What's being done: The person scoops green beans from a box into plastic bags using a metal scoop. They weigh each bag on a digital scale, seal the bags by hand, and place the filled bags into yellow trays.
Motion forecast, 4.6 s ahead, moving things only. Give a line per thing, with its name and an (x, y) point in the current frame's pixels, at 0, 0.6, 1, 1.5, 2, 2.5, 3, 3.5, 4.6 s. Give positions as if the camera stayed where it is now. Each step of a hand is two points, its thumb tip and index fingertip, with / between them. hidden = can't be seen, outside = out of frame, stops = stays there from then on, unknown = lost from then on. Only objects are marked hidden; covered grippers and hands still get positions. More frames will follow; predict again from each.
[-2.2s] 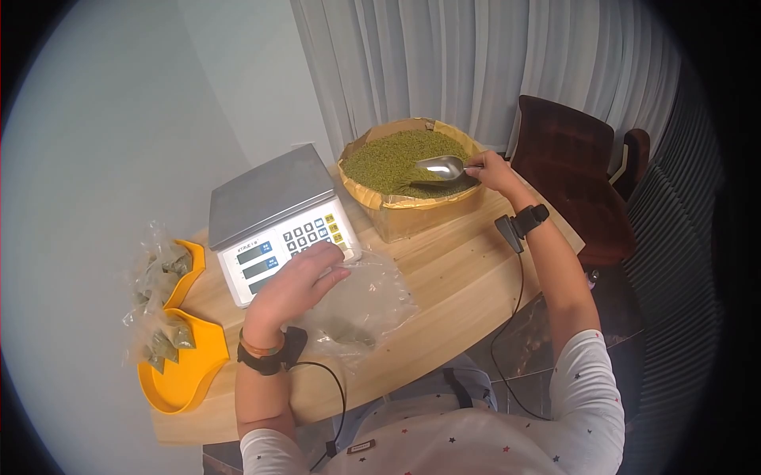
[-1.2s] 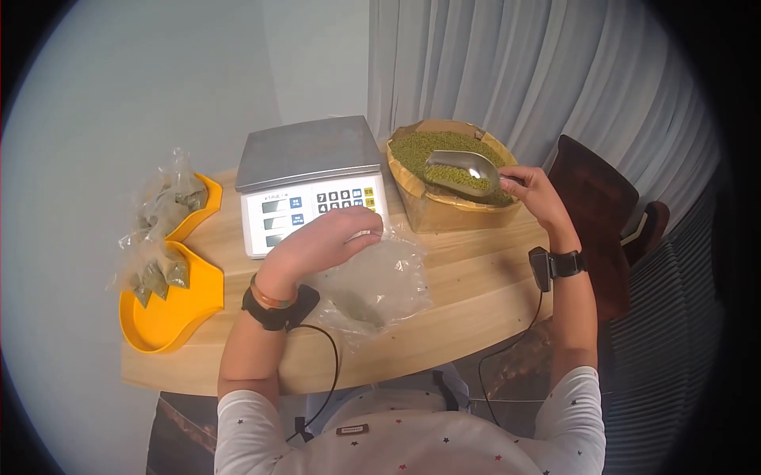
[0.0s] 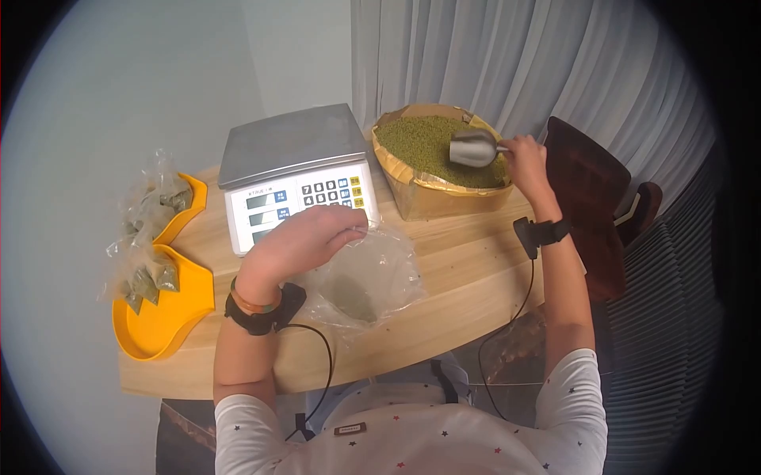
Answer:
metal scoop: (474, 148) (454, 159) (457, 147) (439, 164) (403, 216) (438, 153) (444, 168) (445, 153) (408, 215)
left hand: (359, 239)/(358, 231) (358, 243)/(354, 236) (359, 244)/(358, 237) (358, 245)/(356, 238) (360, 248)/(360, 240) (359, 247)/(355, 240) (361, 247)/(355, 239) (361, 249)/(360, 241) (359, 252)/(359, 247)
right hand: (506, 152)/(499, 143) (478, 172)/(474, 167) (483, 163)/(480, 157) (481, 173)/(472, 165) (457, 199)/(442, 190) (482, 160)/(472, 149) (476, 175)/(464, 166) (476, 169)/(467, 161) (461, 196)/(441, 189)

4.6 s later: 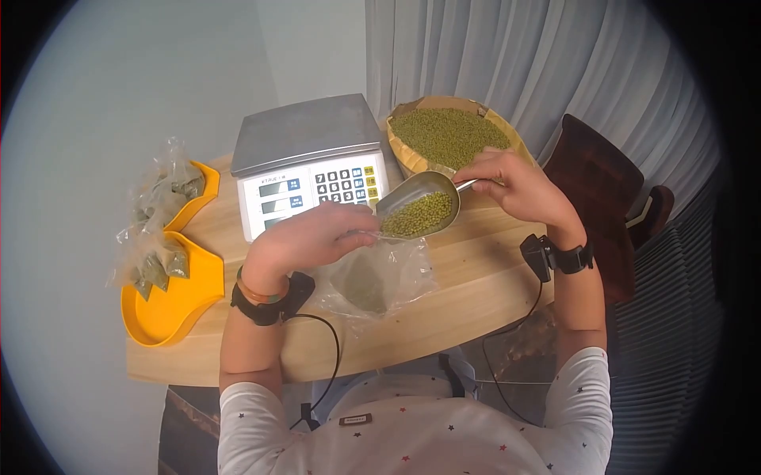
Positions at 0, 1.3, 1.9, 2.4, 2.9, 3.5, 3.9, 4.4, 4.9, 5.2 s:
metal scoop: (422, 205) (447, 155) (459, 134) (437, 179) (410, 214) (482, 160) stops
clear plastic bag: (364, 271) (365, 269) (366, 269) (363, 269) (365, 273) (364, 246) (330, 129) (297, 115) (290, 111) (290, 111)
left hand: (372, 241)/(371, 236) (373, 243)/(367, 238) (373, 243)/(365, 238) (372, 240)/(364, 237) (370, 244)/(365, 238) (361, 210)/(357, 209) (311, 62)/(305, 73) (283, 75)/(279, 73) (315, 196)/(299, 199) (325, 259)/(320, 250)
right hand: (476, 189)/(456, 181) (478, 168)/(469, 159) (491, 157)/(484, 148) (487, 178)/(473, 167) (474, 194)/(449, 186) (518, 166)/(504, 153) (511, 173)/(500, 163) (498, 175)/(490, 166) (394, 247)/(389, 235) (367, 256)/(369, 242)

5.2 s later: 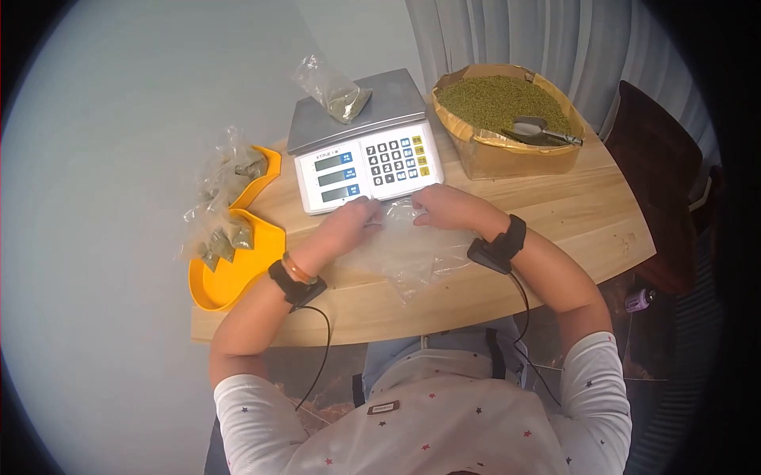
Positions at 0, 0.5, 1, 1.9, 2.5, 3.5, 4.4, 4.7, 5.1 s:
clear plastic bag: (334, 91) (334, 91) (334, 91) (334, 91) (334, 91) (343, 95) (240, 168) (236, 231) (253, 231)
clear plastic bag: (404, 235) (406, 239) (418, 238) (422, 240) (426, 238) (419, 238) (416, 245) stops
left hand: (377, 226)/(372, 218) (378, 230)/(375, 227) (388, 229)/(389, 223) (399, 234)/(398, 229) (400, 218)/(399, 216) (340, 61)/(320, 46) (215, 124)/(227, 135) (222, 187)/(230, 200) (236, 199)/(232, 200)
right hand: (417, 223)/(421, 210) (428, 228)/(432, 220) (438, 231)/(443, 223) (439, 233)/(442, 225) (438, 231)/(441, 227) (449, 218)/(440, 220) (445, 227)/(438, 226) stops

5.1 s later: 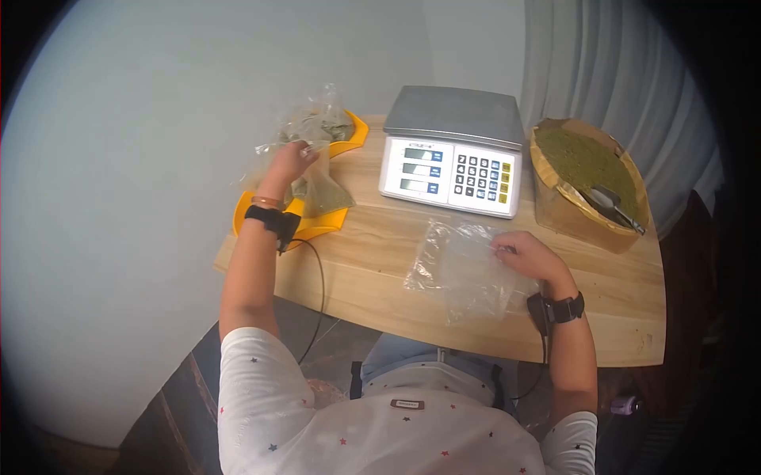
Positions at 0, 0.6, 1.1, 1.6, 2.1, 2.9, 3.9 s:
metal scoop: (606, 201) (606, 201) (606, 201) (606, 201) (605, 200) (620, 199) (610, 164)
clear plastic bag: (473, 264) (479, 205) (491, 208) (516, 227) (497, 229) (492, 245) (488, 245)
left hand: (318, 152)/(312, 151) (450, 181)/(446, 156) (462, 181)/(458, 174) (513, 190)/(501, 185) (501, 184)/(486, 184) (495, 207)/(488, 206) (491, 208)/(491, 207)
right hand: (500, 256)/(495, 253) (516, 218)/(511, 217) (527, 208)/(527, 185) (562, 203)/(561, 194) (615, 214)/(621, 211) (631, 212)/(633, 209) (627, 198)/(628, 190)

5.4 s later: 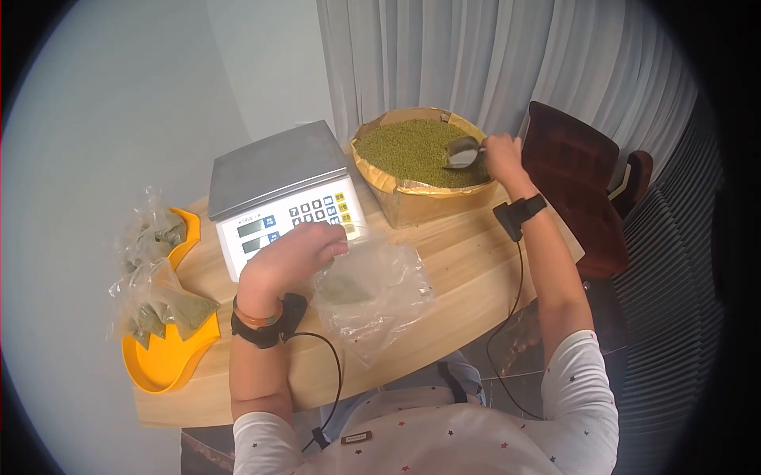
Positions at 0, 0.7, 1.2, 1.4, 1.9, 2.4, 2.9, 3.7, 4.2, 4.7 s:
metal scoop: (463, 152) (450, 134) (432, 140) (410, 171) (380, 222) (429, 137) (426, 161) (419, 139) (389, 202) (389, 165)
right hand: (489, 151)/(484, 150) (472, 154)/(470, 147) (463, 158)/(460, 150) (451, 170)/(444, 163) (425, 198)/(409, 192) (469, 140)/(458, 131) (458, 164)/(444, 157) (456, 156)/(450, 148) (436, 185)/(422, 178) (441, 159)/(427, 149)

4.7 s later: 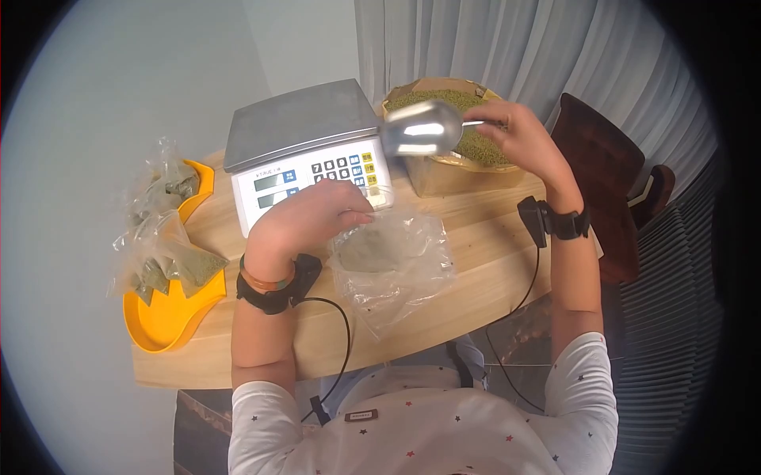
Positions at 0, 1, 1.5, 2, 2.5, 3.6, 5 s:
metal scoop: (426, 128) (449, 114) (446, 113) (414, 178) (434, 124) (455, 115) (447, 122)
left hand: (368, 221)/(365, 216) (369, 221)/(364, 216) (366, 221)/(366, 217) (369, 222)/(363, 216) (368, 223)/(367, 218) (366, 223)/(365, 219) (365, 224)/(358, 199)
right hand: (482, 130)/(468, 118) (476, 136)/(468, 126) (482, 131)/(476, 123) (462, 162)/(447, 152) (480, 132)/(469, 120) (485, 133)/(480, 123) (497, 123)/(485, 110)

